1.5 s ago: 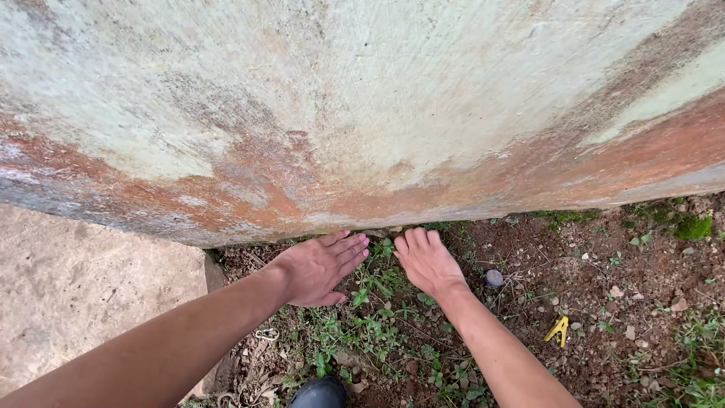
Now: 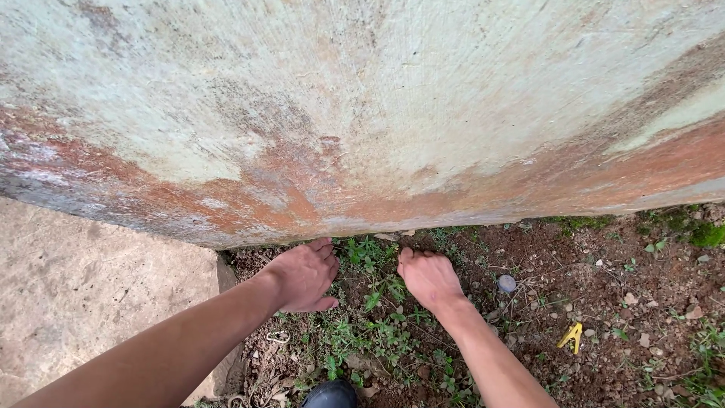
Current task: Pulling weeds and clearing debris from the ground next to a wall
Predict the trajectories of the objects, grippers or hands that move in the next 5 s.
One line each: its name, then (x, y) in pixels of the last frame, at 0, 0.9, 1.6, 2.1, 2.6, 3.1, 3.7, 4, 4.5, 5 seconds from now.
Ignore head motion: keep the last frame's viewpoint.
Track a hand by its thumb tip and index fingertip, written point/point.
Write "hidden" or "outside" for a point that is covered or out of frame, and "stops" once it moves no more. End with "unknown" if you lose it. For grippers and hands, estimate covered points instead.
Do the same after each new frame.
small leafy weed bunch: (379, 278) (367, 258) (393, 268) (373, 260) (377, 269) (468, 247) outside hidden hidden hidden
left hand: (341, 303)/(334, 260) (341, 306)/(323, 264) (344, 309)/(330, 267) (349, 307)/(336, 266) (355, 305)/(341, 263) (380, 300)/(375, 257) (461, 344)/(495, 306) (442, 338)/(464, 328) outside outside
right hand: (409, 260)/(416, 261) (372, 248)/(377, 251) (401, 269)/(418, 265) (379, 266)/(399, 262) (387, 276)/(398, 275) (483, 263)/(506, 277) outside outside outside outside

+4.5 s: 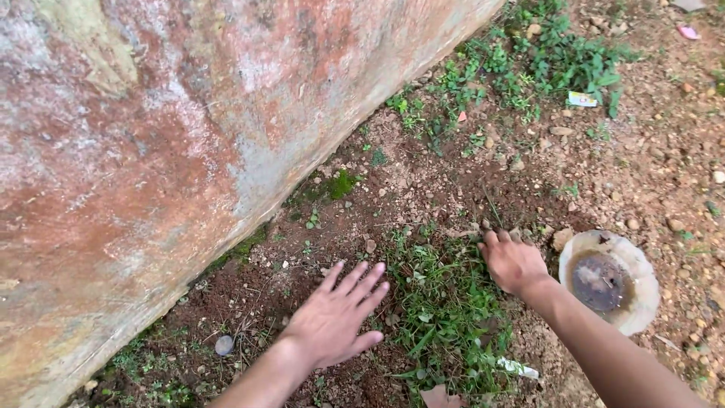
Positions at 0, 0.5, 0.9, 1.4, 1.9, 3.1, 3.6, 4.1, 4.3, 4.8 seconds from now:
left hand: (383, 334)/(386, 281) (390, 328)/(388, 279) (396, 324)/(390, 277) (382, 319)/(375, 274) (332, 318)/(320, 275) (371, 313)/(359, 265) (436, 285)/(441, 259) (402, 280)/(410, 276) (385, 272)/(384, 273) (396, 232)/(386, 189)
right hand: (481, 245)/(492, 240) (493, 325)/(509, 338) (501, 221)/(508, 212) (504, 224)/(502, 225) (352, 230)/(366, 229) (475, 232)/(449, 239) (481, 257)/(450, 268) (443, 297)/(426, 291) (441, 276)/(442, 274) (397, 164)/(393, 135)

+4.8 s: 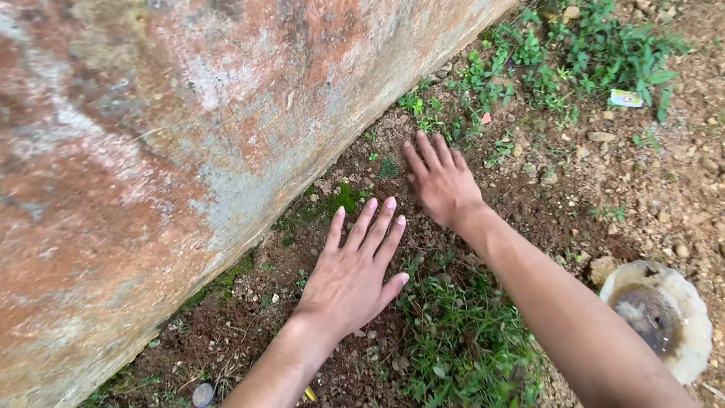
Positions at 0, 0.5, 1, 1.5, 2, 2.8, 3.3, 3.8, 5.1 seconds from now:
heap of green weeds: (467, 338) (467, 338) (467, 338) (467, 338) (467, 338) (467, 338) (465, 369) (458, 355) (481, 319)
dry brown leaf: outside outside outside outside outside outside outside (462, 375) hidden
left hand: (408, 273)/(398, 216) (391, 257)/(379, 203) (383, 288)/(372, 234) (398, 380)/(380, 318) (326, 374)/(307, 317) (364, 389)/(356, 329) outside/(404, 355) outside/(408, 359) outside/(370, 356)
right hand: (410, 175)/(407, 139) (424, 120)/(437, 124) (430, 158)/(439, 171) (476, 343)/(480, 320) (348, 245)/(375, 224) (423, 351)/(426, 293) outside/(435, 383) (490, 376)/(462, 342) (507, 332)/(505, 319)

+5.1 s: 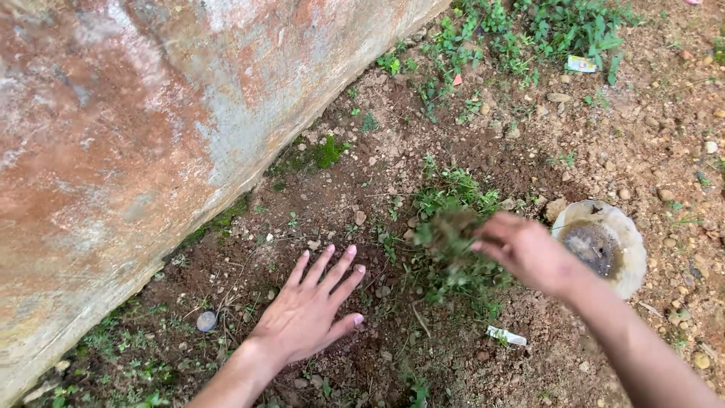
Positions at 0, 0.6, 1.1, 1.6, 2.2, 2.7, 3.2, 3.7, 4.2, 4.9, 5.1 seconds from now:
heap of green weeds: (455, 244) (480, 242) stops
left hand: (362, 316)/(360, 266) (208, 361)/(224, 318) outside/(109, 376) outside/(99, 385) outside/(116, 390) outside outside outside outside outside/(428, 375) (409, 403)/(423, 368)
right hand: (476, 248)/(475, 241) (402, 218)/(377, 182) (349, 249)/(325, 217) outside/(237, 378) outside/(198, 394) outside outside/(397, 350) outside/(490, 398) outside/(439, 386) outside (494, 377)/(491, 346)

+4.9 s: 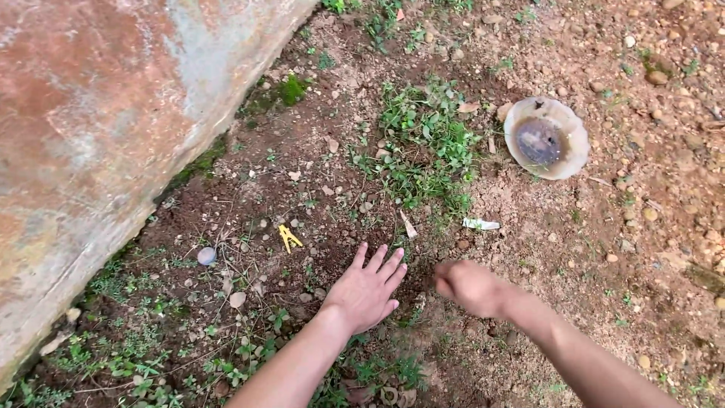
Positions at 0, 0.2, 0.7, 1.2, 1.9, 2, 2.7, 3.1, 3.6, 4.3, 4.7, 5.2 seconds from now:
left hand: (399, 302)/(404, 264) (393, 291)/(400, 264) (380, 260)/(383, 247) (360, 273)/(370, 264) (387, 238)/(422, 213) (405, 278)/(420, 254) (374, 320)/(367, 314) (415, 278)/(413, 269) (319, 295)/(337, 280) (382, 258)/(392, 243) (352, 320)/(348, 319) (335, 342)/(331, 342)
right hand: (439, 279)/(445, 296) (452, 239)/(448, 221) (455, 294)/(467, 303) (458, 214)/(463, 202) (422, 254)/(431, 256) (442, 232)/(448, 242) (398, 346)/(418, 337) (424, 312)/(440, 317) (388, 306)/(388, 296) (479, 204)/(479, 181) (461, 315)/(470, 303) (492, 254)/(483, 254)

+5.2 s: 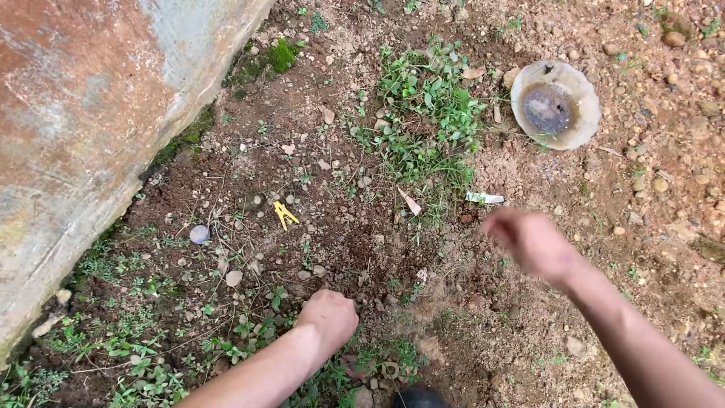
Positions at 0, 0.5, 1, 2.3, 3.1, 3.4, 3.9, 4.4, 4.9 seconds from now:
fine-leaved weed tuft: (401, 354) (401, 354) (401, 354) (401, 354) (401, 354) (401, 354) (401, 354) (350, 319) (341, 308)
left hand: (331, 324)/(328, 324) (333, 337)/(332, 329) (390, 352)/(353, 339) (338, 336)/(330, 330) (333, 322)/(330, 308) (327, 321)/(336, 306) (319, 318)/(329, 306) (311, 326)/(317, 323) (308, 329)/(319, 314)
right hand: (492, 231)/(483, 232) (446, 334)/(463, 328) (484, 233)/(498, 245) (396, 333)/(408, 306) (421, 296)/(391, 288) (417, 273)/(409, 282) (377, 355)/(349, 315) (383, 313)/(392, 328) (376, 300)/(379, 311)

